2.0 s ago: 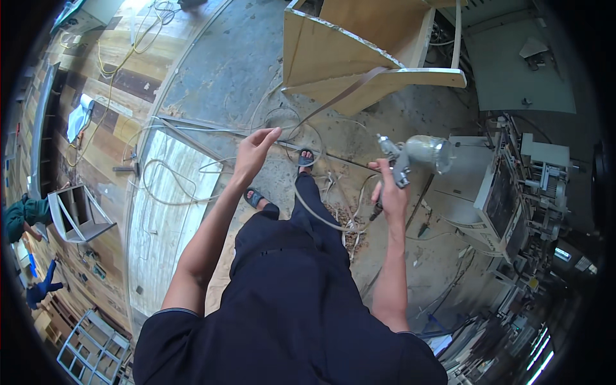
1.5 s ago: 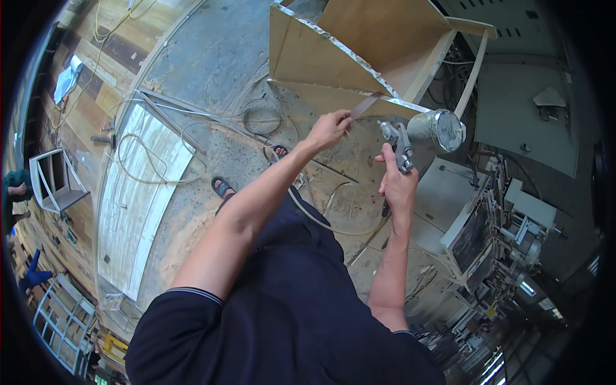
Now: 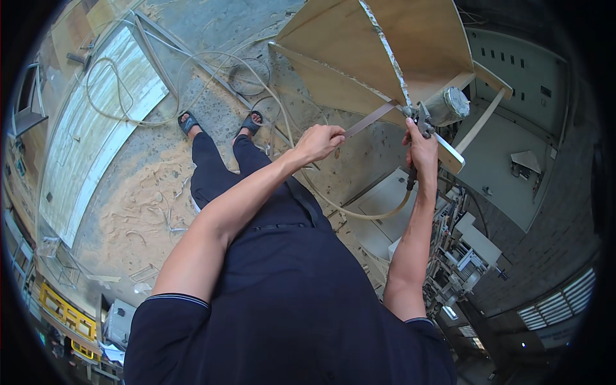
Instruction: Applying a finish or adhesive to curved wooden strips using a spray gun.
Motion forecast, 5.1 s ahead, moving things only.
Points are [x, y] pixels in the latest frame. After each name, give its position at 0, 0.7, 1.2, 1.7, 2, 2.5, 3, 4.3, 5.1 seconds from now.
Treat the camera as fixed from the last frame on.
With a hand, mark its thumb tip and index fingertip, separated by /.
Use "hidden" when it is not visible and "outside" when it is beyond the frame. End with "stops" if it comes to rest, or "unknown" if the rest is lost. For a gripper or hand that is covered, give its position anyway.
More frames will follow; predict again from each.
metal spray gun with cup: [429, 117] [432, 123] [435, 124] [440, 122] [440, 119] [438, 122] [424, 140] [414, 154] [409, 162]
long brown edge banding strip: [354, 128] [352, 130] [351, 131] [351, 131] [351, 132] [349, 132] [336, 135] [325, 136] [323, 136]
beige air hose: [332, 204] [329, 208] [332, 208] [330, 208] [331, 205] [330, 206] [320, 217] [316, 221] [312, 224]
left hand: [343, 138]/[343, 135] [341, 140]/[340, 137] [334, 143]/[335, 140] [333, 144]/[335, 144] [333, 144]/[334, 146] [331, 145]/[332, 146] [312, 151]/[312, 146] [295, 155]/[294, 151] [294, 156]/[292, 151]
right hand: [409, 119]/[407, 137] [412, 125]/[410, 145] [416, 129]/[415, 150] [419, 126]/[417, 146] [421, 124]/[420, 145] [418, 128]/[417, 148] [404, 146]/[401, 167] [391, 162]/[389, 182] [384, 169]/[381, 189]

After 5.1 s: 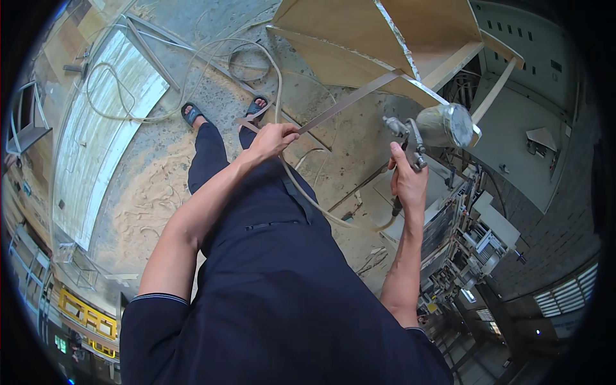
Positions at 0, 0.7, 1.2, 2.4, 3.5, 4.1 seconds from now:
metal spray gun with cup: [420, 135] [391, 172] [364, 184] [337, 201] [345, 234] [398, 325]
long brown edge banding strip: [327, 114] [324, 116] [314, 121] [295, 129] [286, 131] [222, 111]
beige air hose: [318, 207] [283, 226] [263, 233] [234, 241] [228, 251] [221, 284]
left hand: [298, 136]/[296, 132] [293, 143]/[292, 138] [277, 152]/[278, 147] [256, 159]/[258, 155] [242, 171]/[241, 166] [149, 170]/[148, 164]
right hand: [394, 144]/[391, 166] [363, 178]/[360, 199] [338, 193]/[336, 211] [307, 207]/[304, 222] [324, 236]/[320, 222] [390, 330]/[388, 316]

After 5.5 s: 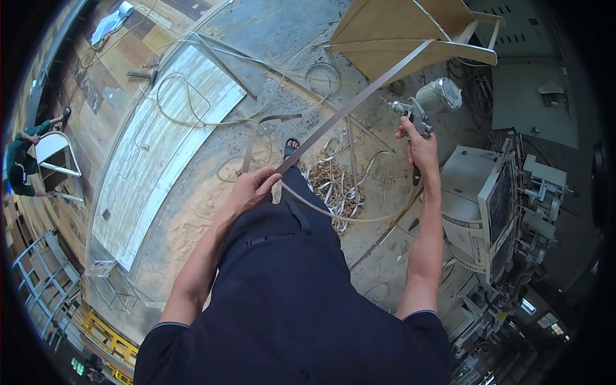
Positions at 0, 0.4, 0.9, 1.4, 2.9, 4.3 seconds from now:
metal spray gun with cup: [422, 109] [407, 90] [401, 99] [418, 104] [398, 120] [402, 136]
beige air hose: [332, 216] [349, 189] [353, 196] [354, 203] [354, 213] [353, 224]
right hand: [404, 119]/[400, 130] [394, 102]/[397, 117] [387, 112]/[392, 129] [401, 115]/[403, 133] [384, 132]/[387, 151] [379, 149]/[383, 170]

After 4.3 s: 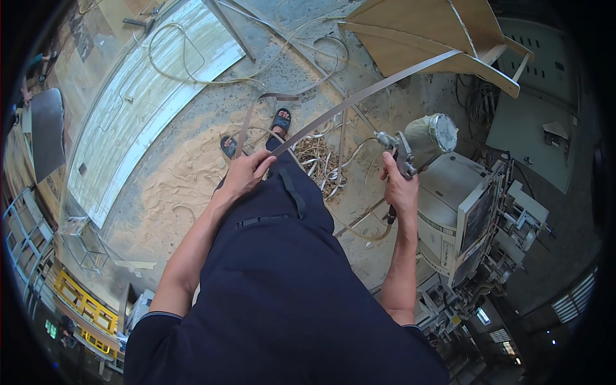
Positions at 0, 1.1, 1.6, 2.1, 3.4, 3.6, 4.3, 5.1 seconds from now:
metal spray gun with cup: [411, 146] [379, 163] [367, 169] [352, 175] [322, 196] [360, 196] [405, 129] [432, 136]
long brown edge banding strip: [337, 109] [329, 110] [326, 111] [316, 117] [299, 117] [302, 116] [153, 88] [35, 86]
beige air hose: [342, 223] [339, 242] [334, 249] [324, 257] [296, 270] [270, 241] [208, 159] [201, 142]
left hand: [273, 160]/[270, 160] [272, 156]/[269, 156] [270, 157]/[267, 155] [262, 160]/[258, 161] [243, 161]/[241, 160] [240, 164]/[236, 157] [90, 142]/[84, 144] unknown
right hand: [384, 154]/[382, 175] [358, 172]/[357, 191] [345, 179]/[345, 197] [325, 189]/[326, 202] [301, 211]/[301, 222] [338, 201]/[330, 201] [390, 143]/[374, 144] [414, 140]/[394, 137]

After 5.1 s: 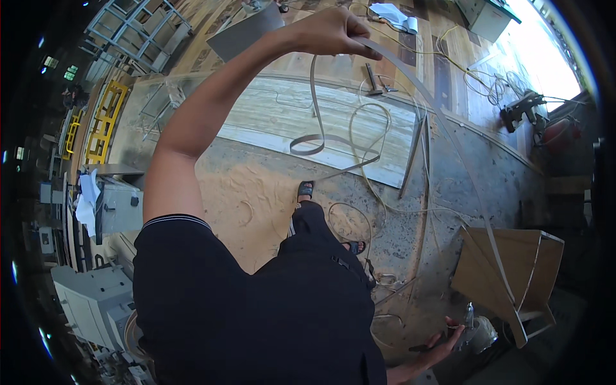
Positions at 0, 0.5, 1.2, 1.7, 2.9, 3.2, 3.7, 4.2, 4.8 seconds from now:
metal spray gun with cup: [472, 332] [458, 247] [418, 140] [411, 148] [353, 167] [399, 277] [406, 276] [414, 269] [415, 278]
long brown edge banding strip: [424, 91] [391, 123] [360, 142] [264, 116] [375, 212] [368, 206] stops
beige air hose: [366, 221] [312, 225] [336, 228] [318, 228] [284, 194] [287, 235] [295, 253] [299, 253] [301, 250]
left hand: [374, 61]/[344, 52] [355, 106]/[352, 101] [338, 135]/[341, 127] [213, 88]/[211, 88] [295, 167]/[287, 172] [292, 166]/[281, 170] [284, 178]/[278, 179] stops
right hand: [463, 329]/[454, 321] [434, 241]/[438, 228] [410, 153]/[394, 160] [403, 165]/[387, 170] [325, 168]/[326, 176] [386, 266]/[377, 264] [395, 270]/[379, 275] [402, 262]/[386, 271] [402, 268]/[385, 277]

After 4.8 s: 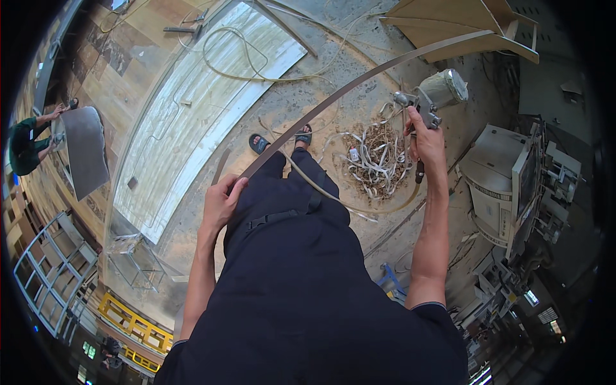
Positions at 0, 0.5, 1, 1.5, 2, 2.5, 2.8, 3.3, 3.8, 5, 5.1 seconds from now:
metal spray gun with cup: [428, 101] [423, 115] [410, 126] [386, 140] [368, 157] [396, 170] [403, 180] [381, 198] [376, 200] [360, 206] [361, 205]
long brown edge banding strip: [325, 103] [324, 100] [320, 100] [318, 102] [314, 103] [306, 110] [303, 119] [301, 157] [293, 176] stops
beige air hose: [332, 197] [336, 200] [336, 201] [331, 206] [319, 210] [312, 235] [317, 242] [330, 273] [335, 279] [328, 284] [328, 284]
left hand: [244, 179]/[244, 185] [239, 177]/[238, 183] [240, 173]/[238, 181] [239, 170]/[237, 177] [236, 166]/[235, 172] [234, 164]/[234, 171] [222, 178]/[223, 187] [229, 211]/[233, 218] [231, 220]/[239, 221] [234, 213]/[238, 222] [236, 213]/[238, 222]
right hand: [411, 107]/[407, 128] [408, 121]/[404, 141] [397, 138]/[395, 157] [375, 155]/[375, 176] [357, 170]/[357, 182] [382, 182]/[373, 191] [387, 194]/[379, 198] [367, 210]/[360, 212] [362, 210]/[355, 215] [348, 217]/[342, 220] [348, 217]/[342, 220]

